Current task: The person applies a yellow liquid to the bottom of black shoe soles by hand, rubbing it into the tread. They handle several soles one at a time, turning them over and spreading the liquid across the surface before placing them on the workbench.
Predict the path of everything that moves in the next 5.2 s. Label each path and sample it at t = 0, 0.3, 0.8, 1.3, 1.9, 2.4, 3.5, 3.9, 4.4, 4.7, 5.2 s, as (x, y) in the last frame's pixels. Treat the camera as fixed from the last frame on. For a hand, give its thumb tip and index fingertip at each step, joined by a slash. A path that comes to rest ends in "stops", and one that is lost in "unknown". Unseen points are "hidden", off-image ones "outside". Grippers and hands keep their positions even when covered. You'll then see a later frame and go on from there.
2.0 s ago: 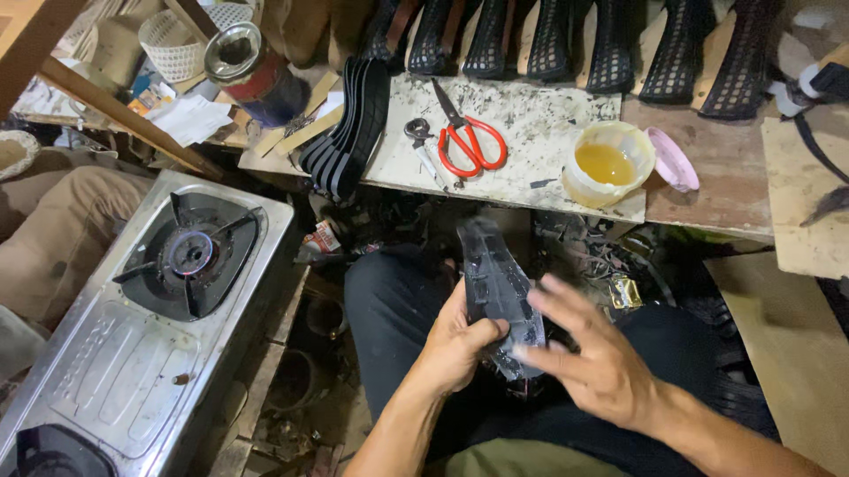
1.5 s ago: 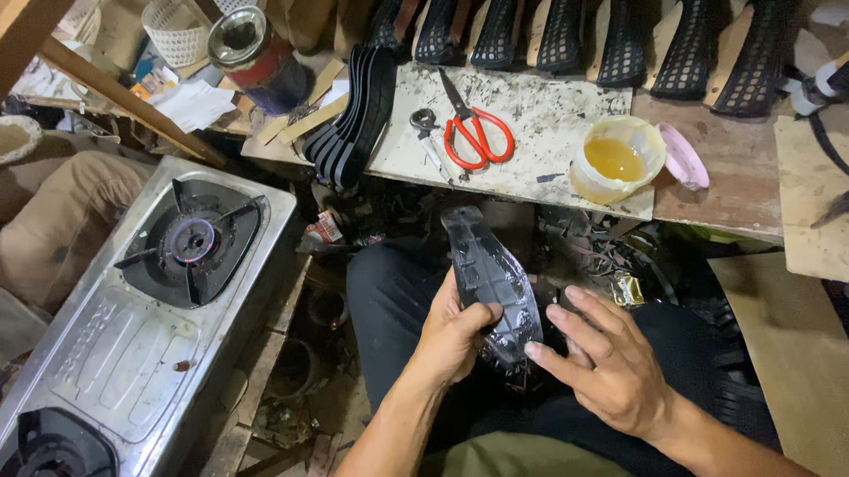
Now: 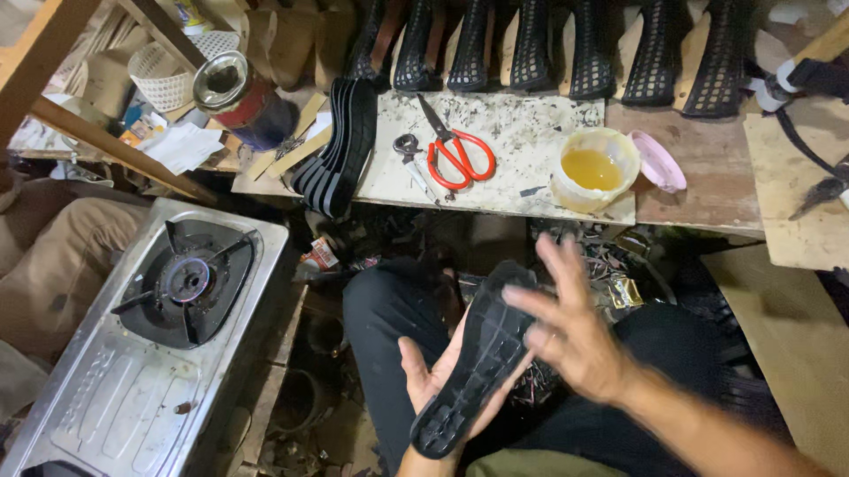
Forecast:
black shoe sole: (478, 358) (485, 357) (483, 332) (461, 311) (549, 335) (516, 236) hidden hidden hidden hidden hidden
left hand: (397, 340)/(488, 298) (399, 335)/(494, 294) (405, 308)/(486, 265) (394, 294)/(439, 246) (378, 282)/(359, 249) (365, 268)/(348, 243) (381, 252)/(371, 235) (380, 244)/(369, 225) (386, 264)/(386, 230) (653, 459)/(600, 312) outside/(638, 357)
right hand: (533, 345)/(513, 307) (536, 324)/(516, 292) (509, 337)/(500, 301) (485, 403)/(472, 362) (557, 339)/(560, 299) (514, 221)/(519, 204) (484, 150)/(495, 131) (480, 267)/(469, 246) (523, 306)/(526, 264) (626, 324)/(550, 269) (759, 348)/(633, 235)

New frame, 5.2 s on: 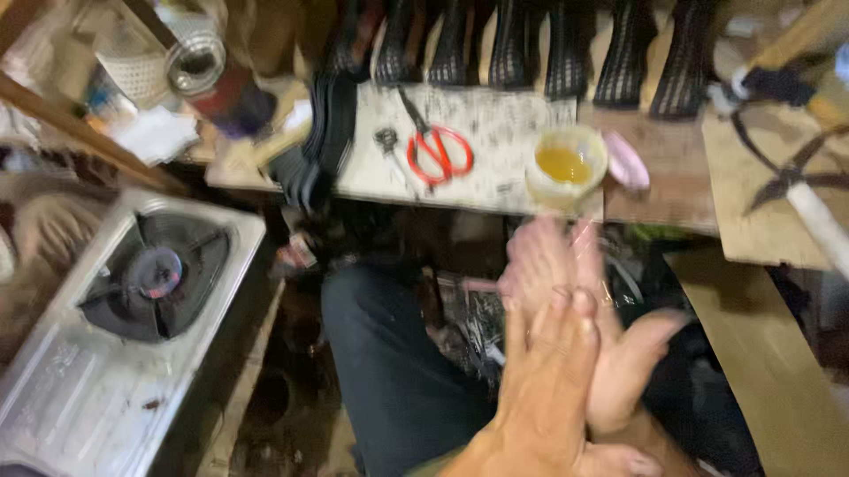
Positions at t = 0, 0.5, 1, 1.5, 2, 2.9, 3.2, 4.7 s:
left hand: (644, 454)/(597, 341) (668, 444)/(643, 369) (663, 454)/(634, 355) (666, 440)/(639, 346) (649, 384)/(600, 298) (609, 353)/(600, 331) (582, 318)/(571, 327) (548, 321)/(548, 330)
right hand: (702, 330)/(594, 229) (719, 353)/(604, 250) (713, 339)/(605, 259) (746, 346)/(597, 255) (753, 361)/(614, 260) (685, 350)/(585, 277) (683, 339)/(565, 263) (625, 336)/(535, 272)

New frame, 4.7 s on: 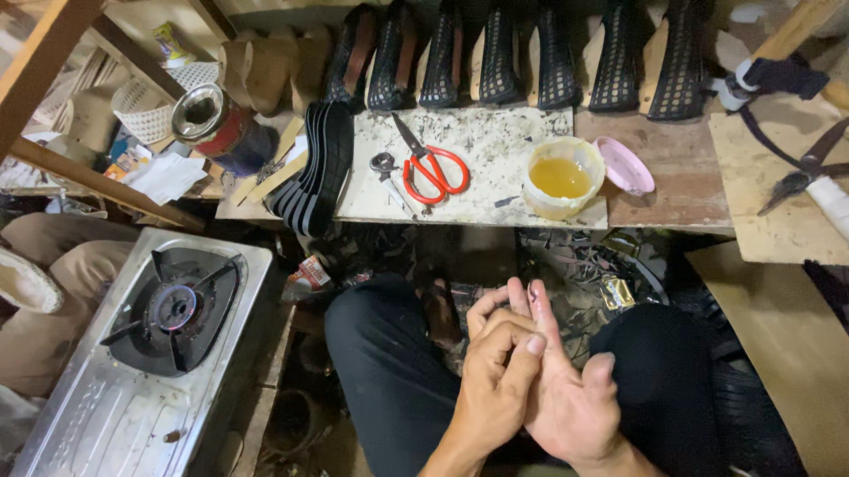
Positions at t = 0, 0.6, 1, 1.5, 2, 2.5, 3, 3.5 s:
black shoe sole: (333, 166) (333, 166) (333, 166) (333, 166) (322, 151) (334, 148) (406, 337) (423, 356)
left hand: (538, 341)/(540, 350) (479, 322)/(476, 333) (577, 409)/(588, 362) (531, 364)/(551, 379) (328, 188)/(308, 169) (325, 165)/(313, 159) (403, 337)/(415, 329) (417, 361)/(432, 345)
right hand: (616, 359)/(528, 287) (637, 304)/(549, 259) (630, 358)/(525, 280) (529, 354)/(495, 293) (541, 348)/(542, 309) (570, 355)/(568, 327) (573, 255)/(578, 216) (553, 210)/(566, 177)

